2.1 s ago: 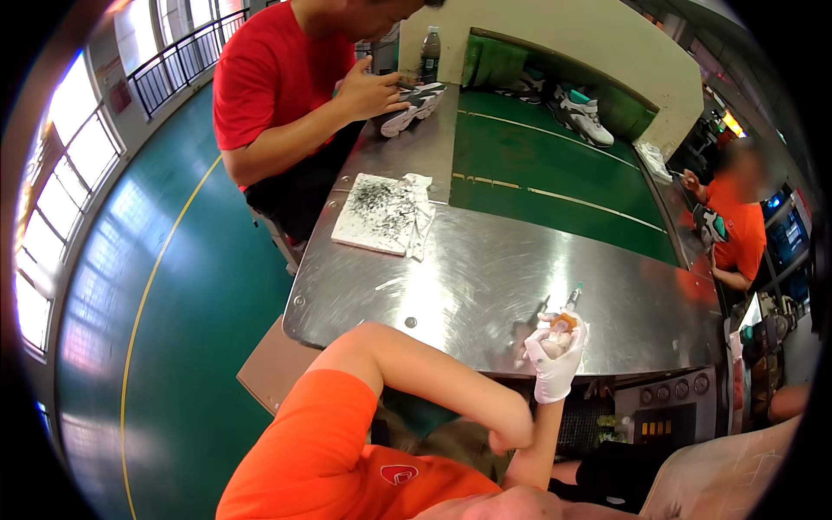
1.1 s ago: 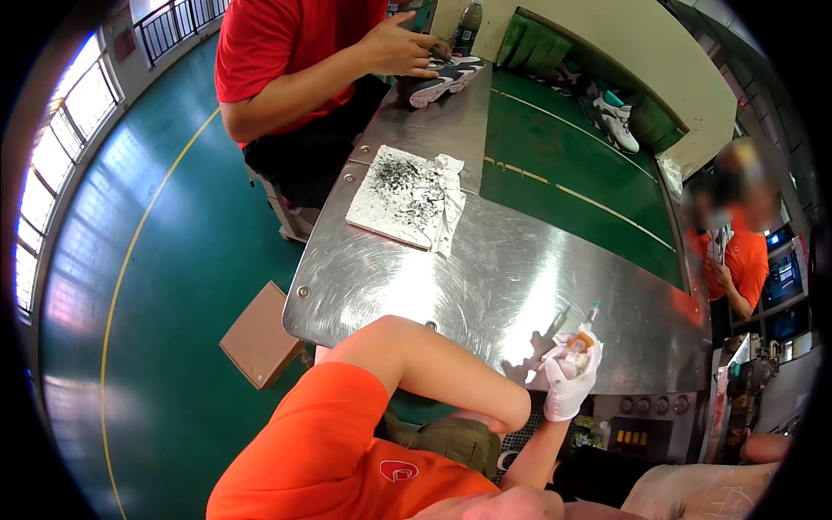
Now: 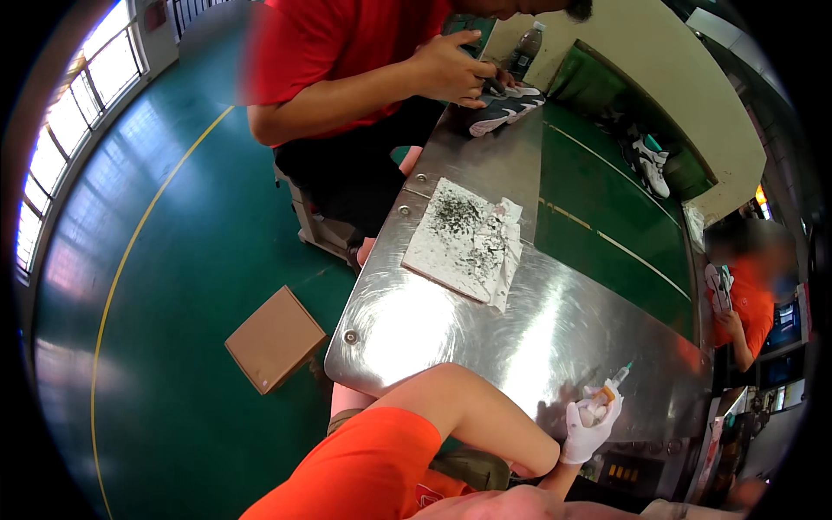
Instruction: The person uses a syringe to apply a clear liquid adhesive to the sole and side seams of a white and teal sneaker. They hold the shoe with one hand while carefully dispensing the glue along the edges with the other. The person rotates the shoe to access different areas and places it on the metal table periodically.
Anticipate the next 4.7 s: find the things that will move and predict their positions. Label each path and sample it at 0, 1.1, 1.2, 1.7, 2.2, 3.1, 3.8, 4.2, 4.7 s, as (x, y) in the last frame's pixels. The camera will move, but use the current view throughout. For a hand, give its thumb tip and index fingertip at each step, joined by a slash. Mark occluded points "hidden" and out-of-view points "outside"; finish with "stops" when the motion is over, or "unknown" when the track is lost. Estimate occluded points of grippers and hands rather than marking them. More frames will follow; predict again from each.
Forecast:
clear glue syringe with teal tip: (614, 383) (599, 381) (600, 381) (600, 382) (602, 379) (660, 429) (649, 452) (611, 420) (621, 442)
white, lilac and black sneaker with teal insert: hidden hidden hidden (752, 395) (752, 395) (709, 385) (689, 340) (584, 432) (558, 418)
left hand: (502, 462)/(507, 461) (497, 442)/(498, 440) (497, 440)/(498, 439) (496, 442)/(498, 440) (494, 443)/(497, 440) (733, 369)/(723, 330) (681, 308)/(701, 274) (481, 426)/(525, 435) (480, 447)/(504, 458)
right hand: (571, 406)/(608, 381) (553, 402)/(589, 378) (553, 401)/(590, 377) (554, 403)/(590, 378) (553, 400)/(592, 378) (642, 407)/(661, 421) (614, 464)/(644, 449) (577, 458)/(599, 423) (656, 499)/(643, 458)

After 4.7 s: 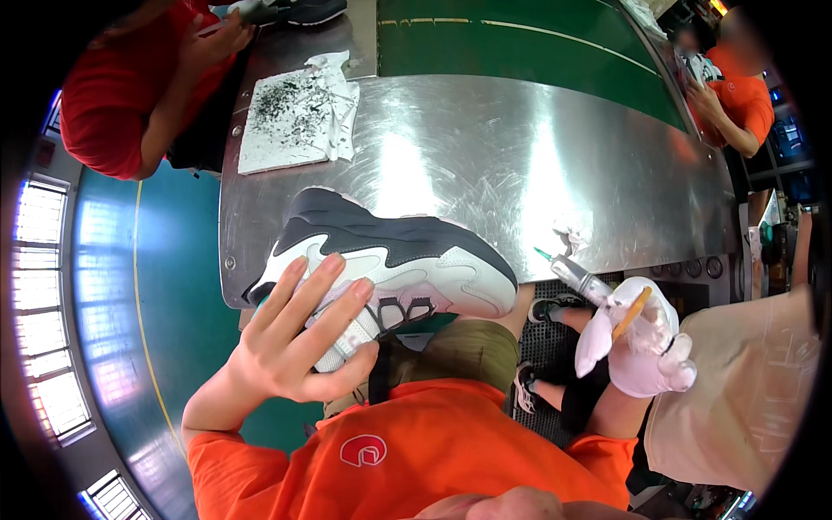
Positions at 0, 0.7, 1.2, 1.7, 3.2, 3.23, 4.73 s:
clear glue syringe with teal tip: (585, 283) (535, 279) (543, 287) (549, 297) (572, 239) (572, 241) (550, 334)
white, lilac and black sneaker with teal insert: (387, 270) (371, 264) (399, 275) (395, 282) stops
left hand: (356, 332)/(365, 342) (357, 334)/(368, 343) (358, 337)/(374, 343) (358, 348)/(386, 353) (368, 351)/(380, 351) stops
right hand: (674, 380)/(631, 307) (670, 365)/(595, 325) (663, 379)/(578, 301) (645, 388)/(593, 338) (480, 321)/(545, 257) (479, 324)/(544, 259) (559, 432)/(572, 379)

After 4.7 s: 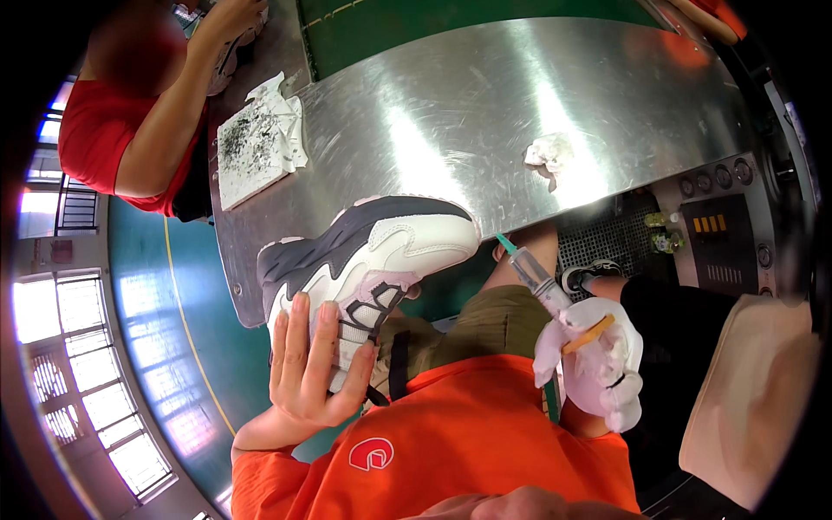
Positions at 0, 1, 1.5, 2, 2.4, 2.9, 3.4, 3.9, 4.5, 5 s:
clear glue syringe with teal tip: (543, 286) (512, 277) (492, 239) (473, 237) (469, 243) (486, 236) (343, 80) (379, 115) (458, 161) (536, 133)
white, lilac and black sneaker with teal insert: (361, 270) (359, 257) (368, 215) (358, 198) (371, 179) (344, 200) (339, 198) (353, 201) (365, 216) (366, 219)
left hand: (355, 341)/(364, 342) (353, 333)/(352, 328) (325, 288)/(304, 242) (309, 259)/(295, 185) (367, 159)/(380, 120) (439, 188)/(441, 163) (273, 125)/(296, 82) (258, 137)/(278, 114) (266, 142)/(289, 124) (269, 143)/(292, 126)
right hand: (579, 403)/(578, 336) (520, 407)/(519, 360) (499, 370)/(498, 274) (480, 353)/(485, 289) (474, 347)/(480, 295) (518, 362)/(491, 273) (598, 162)/(387, 113) (507, 153)/(409, 119) (602, 263)/(487, 173) (640, 265)/(572, 147)

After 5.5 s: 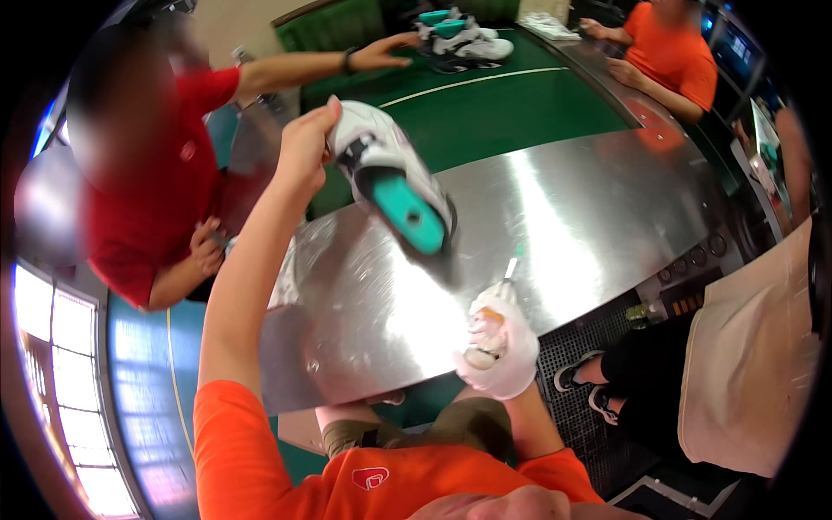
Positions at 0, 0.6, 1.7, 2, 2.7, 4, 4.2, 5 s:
clear glue syringe with teal tip: (507, 279) (553, 259) (523, 313) (522, 296) (521, 291) (530, 287) (522, 304) (386, 333)
white, lilac and black sneaker with teal insert: (393, 179) (463, 48) (463, 48) (463, 48) (463, 48) (463, 48) (463, 48) hidden
white, lilac and black sneaker with teal insert: hidden hidden hidden hidden (584, 206) (312, 381) (311, 376) (291, 369)
left hand: (344, 100)/(354, 110) (535, 109)/(526, 111) (448, 285)/(453, 278) (454, 291)/(460, 283) (559, 120)/(529, 137) (311, 438)/(305, 417) (309, 434)/(301, 415) (296, 419)/(293, 411)
right hand: (458, 347)/(493, 301) (496, 319)/(531, 273) (484, 357)/(514, 313) (485, 329)/(514, 293) (487, 337)/(512, 292) (527, 348)/(526, 291) (525, 350)/(521, 303) (506, 322)/(407, 323)

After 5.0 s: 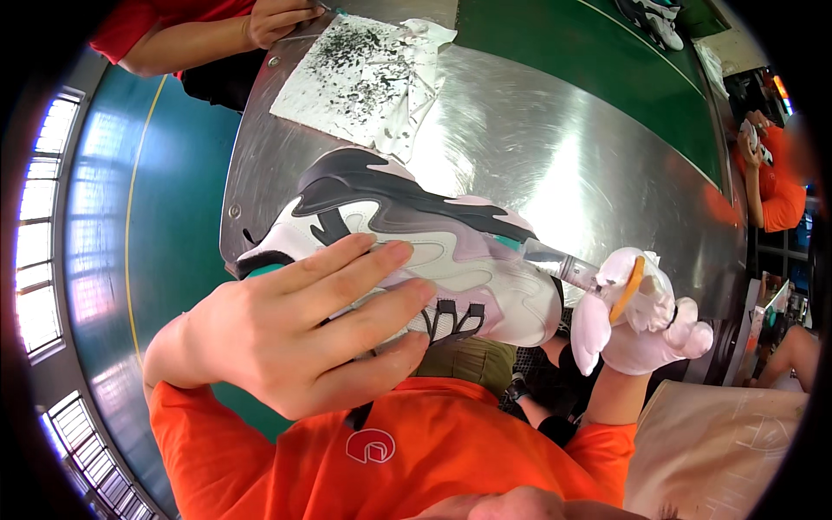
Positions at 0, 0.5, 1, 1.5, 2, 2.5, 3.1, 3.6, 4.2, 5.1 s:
clear glue syringe with teal tip: (567, 268) (659, 267) (459, 100) (525, 138) (634, 332) (638, 306) (608, 286) (569, 262) (564, 261) (618, 242)
white, lilac and black sneaker with teal insert: (406, 253) (441, 259) (392, 242) (419, 257) (462, 284) (452, 278) (431, 262) (412, 254) (417, 254) (424, 262)
left hand: (382, 335)/(396, 328) (406, 329)/(427, 293) (430, 331)/(429, 312) (425, 340)/(417, 318) (423, 339)/(405, 306) (420, 366)/(410, 323) (418, 347)/(402, 322) (422, 348)/(402, 320) (414, 331)/(401, 321) (417, 346)/(397, 327)
right hand: (698, 345)/(650, 300) (696, 369)/(683, 294) (529, 148)/(497, 135) (580, 210)/(551, 174) (582, 368)/(623, 323) (604, 353)/(635, 305) (701, 394)/(664, 328) (700, 346)/(605, 272) (690, 333)/(584, 263) (649, 349)/(622, 241)

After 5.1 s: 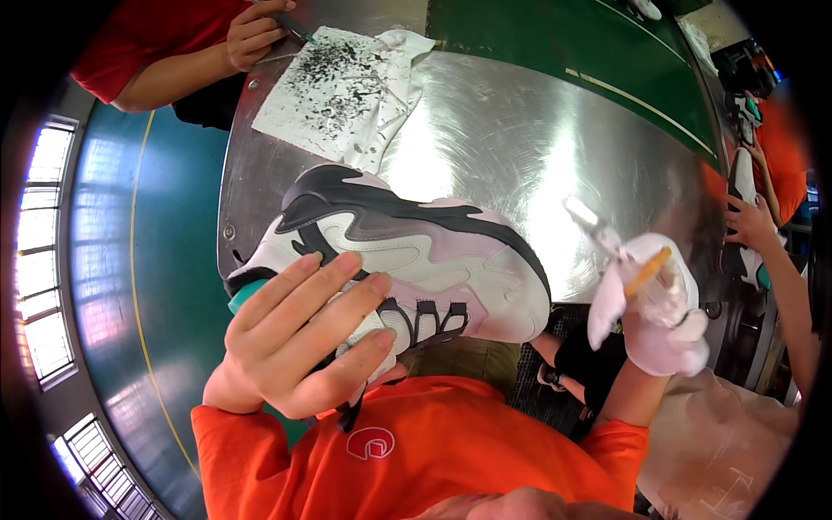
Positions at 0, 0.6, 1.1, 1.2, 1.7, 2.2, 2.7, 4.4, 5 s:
clear glue syringe with teal tip: (598, 230) (526, 106) (707, 211) (705, 252) (494, 173) (684, 272) (651, 287) (650, 274) (648, 277)
white, lilac and black sneaker with teal insert: (397, 266) (378, 266) (381, 263) (379, 262) (355, 276) (364, 281) (386, 277) stops
left hand: (397, 348)/(372, 330) (401, 363)/(373, 339) (403, 363)/(375, 340) (398, 366)/(373, 347) (385, 372)/(370, 365) (379, 355)/(366, 349) (386, 357)/(365, 344) (382, 357)/(364, 351) (395, 366)/(371, 346)
right hand: (638, 339)/(604, 229) (483, 228)/(501, 129) (640, 271)/(693, 212) (652, 301)/(699, 250) (462, 336)/(508, 198) (634, 335)/(683, 273) (624, 336)/(653, 281) (606, 320)/(645, 274) (603, 318)/(642, 273)

